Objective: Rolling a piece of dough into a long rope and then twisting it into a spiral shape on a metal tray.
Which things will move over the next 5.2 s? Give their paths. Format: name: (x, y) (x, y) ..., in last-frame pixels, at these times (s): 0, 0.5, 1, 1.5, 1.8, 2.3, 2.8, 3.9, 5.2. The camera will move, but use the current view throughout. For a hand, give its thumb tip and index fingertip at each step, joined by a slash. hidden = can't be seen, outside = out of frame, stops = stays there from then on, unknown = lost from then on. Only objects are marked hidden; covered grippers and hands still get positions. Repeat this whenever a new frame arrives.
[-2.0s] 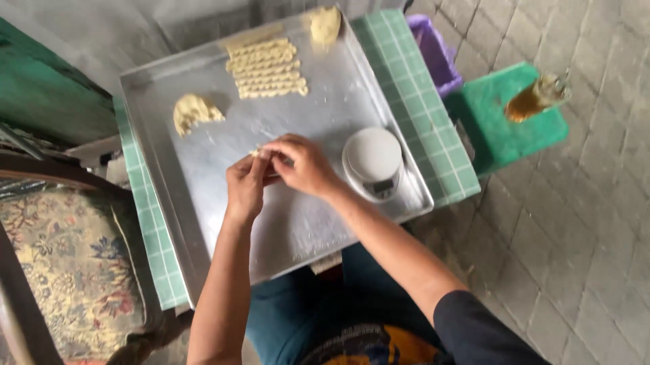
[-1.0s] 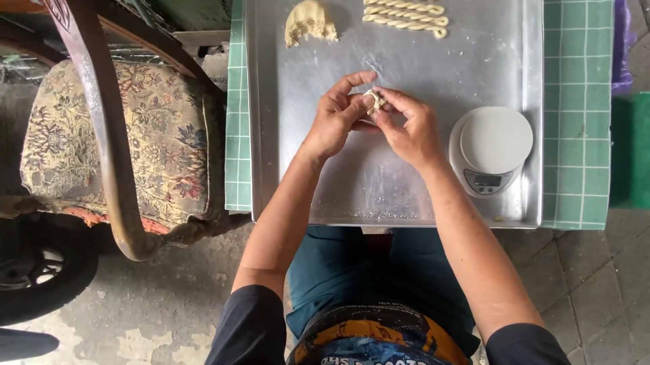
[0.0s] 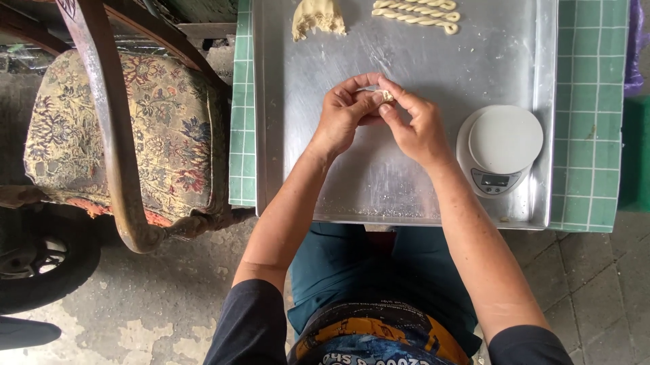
small dough piece: (387, 96) (392, 96) (389, 101) (390, 92) (392, 97) (396, 96) (401, 90) (396, 96) (399, 101)
left hand: (380, 96)/(381, 77) (385, 103)/(388, 74) (382, 93)/(390, 81) (382, 93)/(385, 87) (378, 95)/(388, 90) (388, 107)/(394, 88) (392, 103)/(394, 85) (376, 101)/(393, 90) (343, 65)/(350, 29)
right hand: (382, 103)/(378, 79) (403, 86)/(392, 79) (400, 88)/(386, 93) (392, 96)/(386, 93) (397, 95)/(388, 100) (401, 88)/(393, 109) (384, 94)/(391, 89) (401, 102)/(397, 76) (387, 106)/(386, 96)

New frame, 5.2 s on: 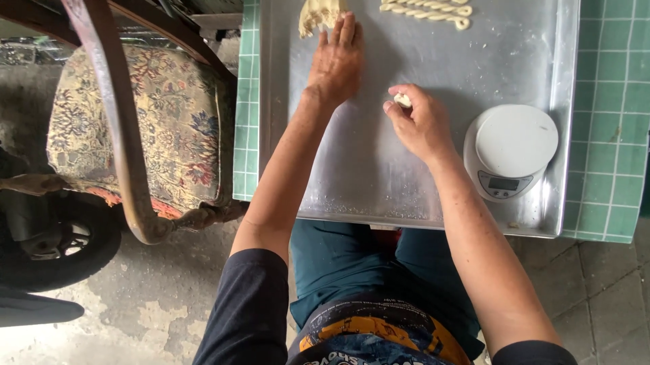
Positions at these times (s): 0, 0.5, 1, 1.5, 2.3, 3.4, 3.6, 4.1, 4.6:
small dough piece: (402, 99) (399, 103) (409, 87) hidden hidden hidden hidden (385, 105) (392, 108)
tiny dough scrap: hidden hidden (380, 87) (392, 97) hidden hidden hidden hidden hidden
left hand: (348, 60)/(356, 22) (344, 48)/(353, 40) (349, 80)/(362, 70) (375, 86)/(382, 85) (482, 102)/(488, 108) (446, 121)/(452, 130) (442, 122)/(448, 134) (378, 97)/(377, 94) (381, 102)/(388, 97)
right hand: (389, 105)/(389, 94) (387, 109)/(388, 95) (412, 99)/(404, 70) (409, 102)/(401, 91) (473, 98)/(473, 83) (412, 105)/(410, 105) (411, 108)/(411, 104) (413, 91)/(393, 95) (395, 98)/(390, 107)

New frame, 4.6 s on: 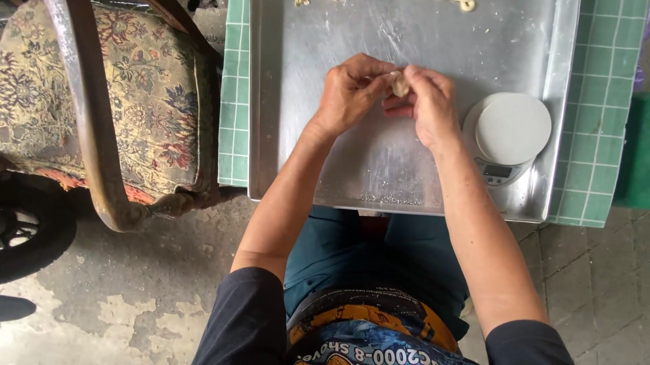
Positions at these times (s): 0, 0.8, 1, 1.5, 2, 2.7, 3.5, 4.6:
small dough piece: (399, 85) (402, 76) (402, 76) (402, 76) hidden hidden hidden (409, 75)
left hand: (389, 78)/(397, 73) (405, 85)/(402, 68) (398, 83)/(400, 71) (401, 82)/(398, 59) (395, 87)/(399, 72) (393, 87)/(396, 79) (399, 87)/(398, 75) (402, 87)/(408, 66)
right hand: (403, 75)/(396, 84) (400, 73)/(398, 67) (399, 71)/(397, 65) (399, 70)/(392, 74) (396, 83)/(394, 78) (408, 87)/(396, 73) (413, 92)/(401, 77) (405, 66)/(403, 65)

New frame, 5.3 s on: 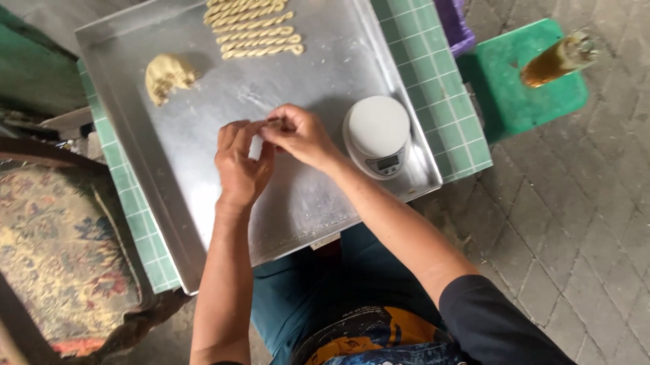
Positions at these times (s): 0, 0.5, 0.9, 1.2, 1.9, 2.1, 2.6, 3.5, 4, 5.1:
small dough piece: (274, 124) (269, 129) (265, 133) (266, 133) (269, 134) (266, 138) (270, 137) (267, 136) (266, 135) (258, 137)
left hand: (266, 137)/(264, 124) (271, 146)/(264, 127) (268, 139)/(263, 127) (266, 140)/(262, 128) (270, 142)/(262, 127) (271, 143)/(264, 127) (277, 145)/(265, 128) (274, 145)/(263, 123) (275, 144)/(262, 122) (254, 138)/(254, 127)
right hand: (262, 129)/(264, 119) (263, 132)/(265, 123) (257, 130)/(259, 124) (264, 121)/(259, 123) (265, 124)/(263, 124) (261, 127)/(263, 124) (265, 120)/(265, 128) (264, 131)/(261, 136) (263, 128)/(263, 139) (268, 134)/(245, 133)

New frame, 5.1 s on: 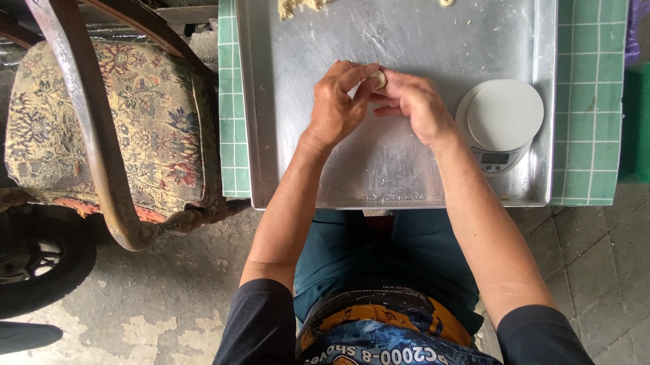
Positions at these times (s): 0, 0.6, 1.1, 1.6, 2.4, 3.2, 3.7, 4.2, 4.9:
left hand: (371, 79)/(377, 67) (374, 82)/(382, 63) (379, 76)/(385, 66) (375, 70)/(380, 70) (406, 113)/(394, 71) (405, 124)/(400, 83) (377, 105)/(375, 69) (399, 94)/(406, 55) (410, 126)/(407, 83)
right hand: (395, 78)/(366, 71) (392, 72)/(384, 62) (383, 76)/(387, 64) (382, 83)/(387, 67) (412, 57)/(412, 46) (436, 45)/(416, 43) (438, 45)/(416, 44) (446, 42)/(419, 42) (447, 40)/(419, 40)

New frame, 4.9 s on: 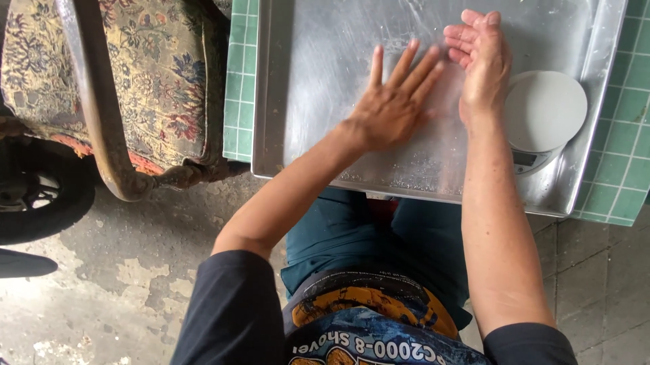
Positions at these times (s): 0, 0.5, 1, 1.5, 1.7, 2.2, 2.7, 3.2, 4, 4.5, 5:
left hand: (435, 113)/(441, 64) (375, 115)/(388, 78) (443, 99)/(451, 53) (404, 152)/(414, 107) (446, 120)/(451, 69) (408, 152)/(416, 99) (382, 122)/(392, 75) (401, 81)/(408, 35) (400, 146)/(412, 91) (406, 169)/(427, 117) (369, 110)/(377, 68)
right hand: (499, 18)/(463, 14) (497, 19)/(461, 18) (499, 21)/(461, 14) (498, 19)/(462, 17) (513, 18)/(468, 16) (504, 21)/(468, 18) (504, 21)/(471, 21) (503, 23)/(470, 20) (497, 22)/(462, 29) (497, 23)/(460, 30) (515, 23)/(465, 27)

